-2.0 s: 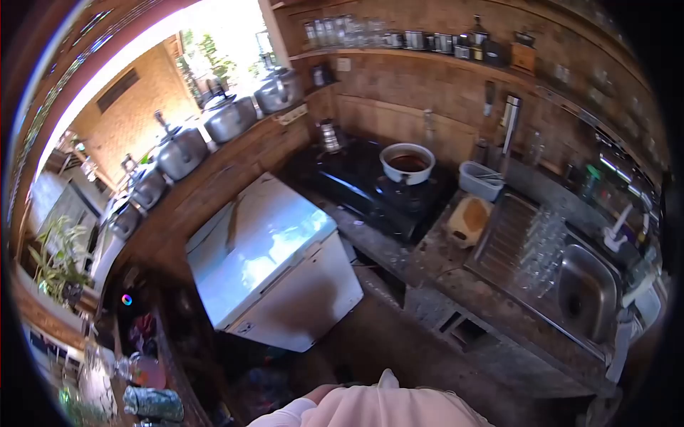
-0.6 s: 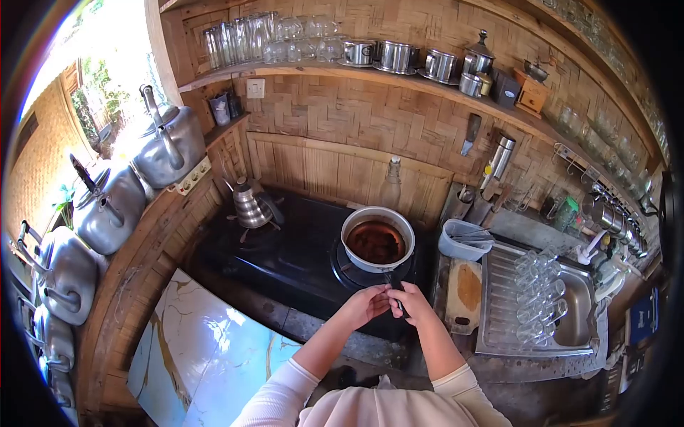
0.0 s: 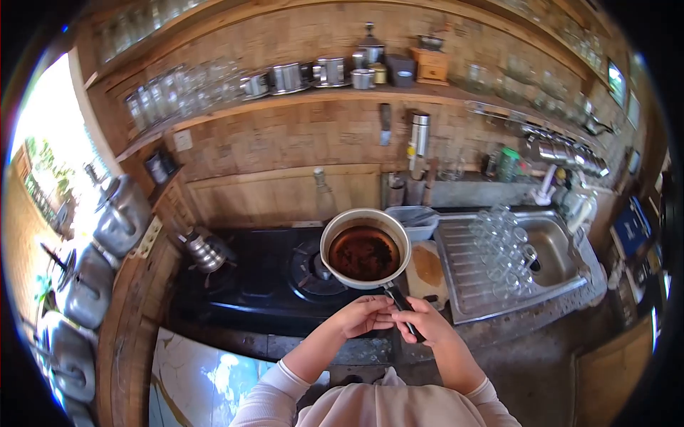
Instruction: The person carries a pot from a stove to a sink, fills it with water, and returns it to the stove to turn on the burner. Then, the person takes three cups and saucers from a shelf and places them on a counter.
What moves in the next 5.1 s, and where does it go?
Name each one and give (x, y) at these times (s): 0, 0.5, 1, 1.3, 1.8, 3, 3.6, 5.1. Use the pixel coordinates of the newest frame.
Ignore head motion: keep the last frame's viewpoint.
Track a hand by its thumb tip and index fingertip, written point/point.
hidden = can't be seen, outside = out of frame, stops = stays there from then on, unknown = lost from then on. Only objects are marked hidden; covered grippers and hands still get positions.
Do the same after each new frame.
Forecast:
metal saucepan with black handle: (366, 249) (497, 316) (580, 408) hidden hidden hidden hidden hidden
left hand: (386, 300)/(394, 304) (490, 380)/(487, 386) outside unknown
right hand: (397, 315)/(398, 315) (495, 400)/(493, 398) outside unknown

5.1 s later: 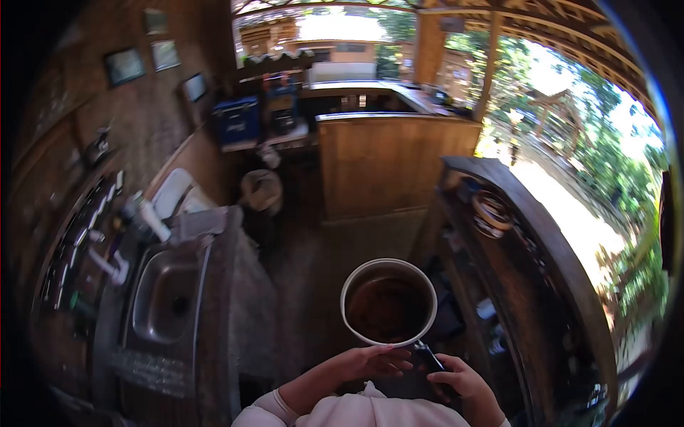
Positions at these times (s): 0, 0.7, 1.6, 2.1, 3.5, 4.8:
metal saucepan with black handle: (388, 303) (175, 245) (142, 272) (146, 273) (137, 265) (138, 266)
left hand: (390, 345)/(407, 355) (191, 273)/(205, 271) (166, 271)/(171, 272) (171, 279)/(174, 282) (156, 279)/(156, 283) (157, 280)/(157, 285)
right hand: (428, 378)/(423, 370) (216, 263)/(216, 265) (179, 272)/(181, 278) (170, 241)/(170, 248) (121, 254)/(121, 255) (131, 259)/(128, 257)

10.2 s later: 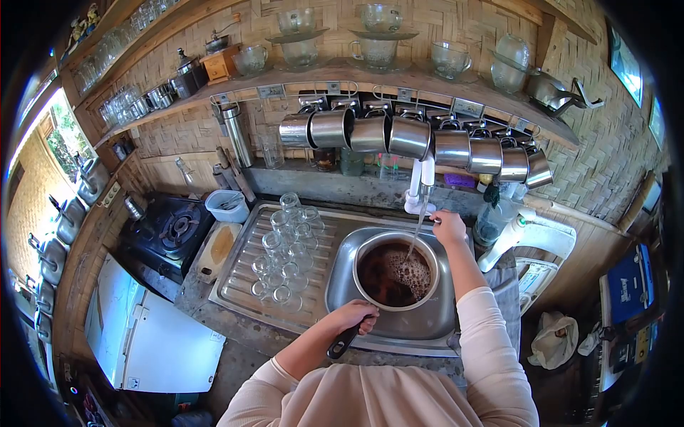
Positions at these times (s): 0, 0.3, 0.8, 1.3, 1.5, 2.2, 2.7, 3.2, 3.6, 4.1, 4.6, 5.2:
metal saucepan with black handle: (395, 271) (397, 273) (396, 275) (398, 273) (399, 272) (401, 269) (391, 286) (320, 337) (212, 372) (148, 330) (142, 268) (162, 224)
white faucet lever: (433, 216) (432, 215) (432, 214) (433, 209) (432, 204) (436, 196) (437, 197) (437, 197) hidden hidden hidden hidden
left hand: (380, 311)/(372, 315) (380, 312)/(373, 317) (379, 314)/(372, 318) (380, 314)/(374, 317) (380, 313)/(372, 317) (383, 310)/(373, 315) (368, 333)/(356, 341) (286, 412)/(295, 406) outside/(174, 416) (109, 365)/(114, 356) (103, 294)/(110, 289) (123, 238)/(130, 234)
right hand: (438, 224)/(433, 218) (437, 224)/(434, 218) (437, 223)/(434, 218) (438, 215)/(435, 212) (437, 204)/(434, 204) (436, 196)/(435, 192) (424, 277)/(424, 261) (358, 333)/(348, 297) (237, 373)/(237, 342) (160, 334)/(164, 312) (149, 271)/(155, 256) (165, 229)/(175, 216)

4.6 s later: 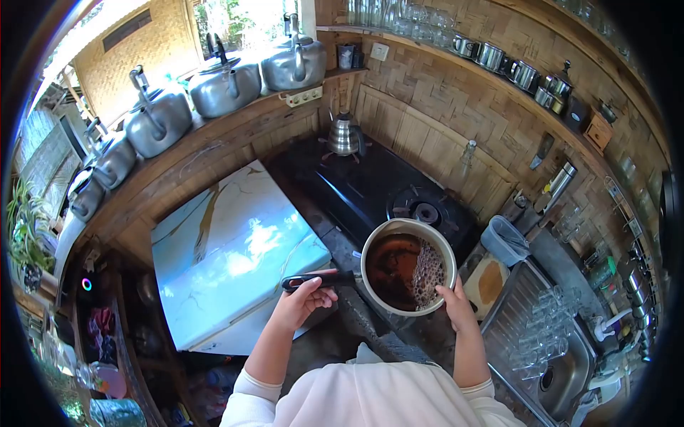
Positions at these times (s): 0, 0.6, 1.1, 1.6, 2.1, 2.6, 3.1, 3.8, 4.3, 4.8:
metal saucepan with black handle: (408, 267) (429, 214) (433, 208) stops
black stove knob: hidden hidden hidden (383, 235) (383, 248) (383, 249) (381, 252) (382, 251) (381, 253) (380, 257)
left hand: (316, 280)/(331, 273) (365, 187)/(375, 188) (379, 174)/(388, 176) (384, 231)/(378, 233) (383, 256)/(374, 255) (384, 257)/(376, 259) (382, 255)/(374, 264) stops
right hand: (439, 289)/(446, 266) (448, 226)/(459, 216) (451, 213)/(460, 207) (455, 222)/(457, 227) (420, 277)/(421, 287) (421, 279)/(423, 288) (423, 281)/(423, 289) (421, 287)/(420, 291) (420, 283)/(420, 288) (419, 277)/(430, 278)

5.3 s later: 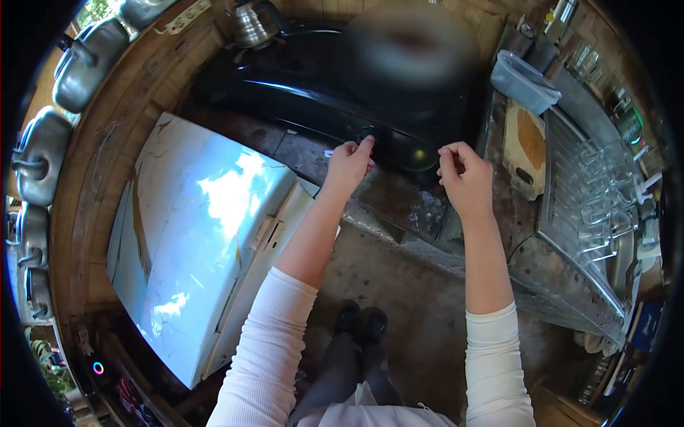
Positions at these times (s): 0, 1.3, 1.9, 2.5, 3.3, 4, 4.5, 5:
metal saucepan with black handle: (411, 45) (411, 45) (411, 45) (411, 45) (411, 45) (411, 45) (420, 54) (423, 55)
left hand: (369, 139)/(370, 154) (375, 144)/(362, 153) (373, 138)/(369, 150) (370, 136)/(371, 148) (367, 148)/(364, 149) (226, 50)/(239, 55) (273, 10)/(270, 19) outside/(272, 5)
right hand: (445, 156)/(445, 157) (363, 389)/(359, 381) (368, 388)/(363, 375) (366, 385)/(362, 370) (377, 366)/(374, 347) (323, 74)/(311, 81) (333, 15)/(323, 19) (331, 35)/(342, 40)

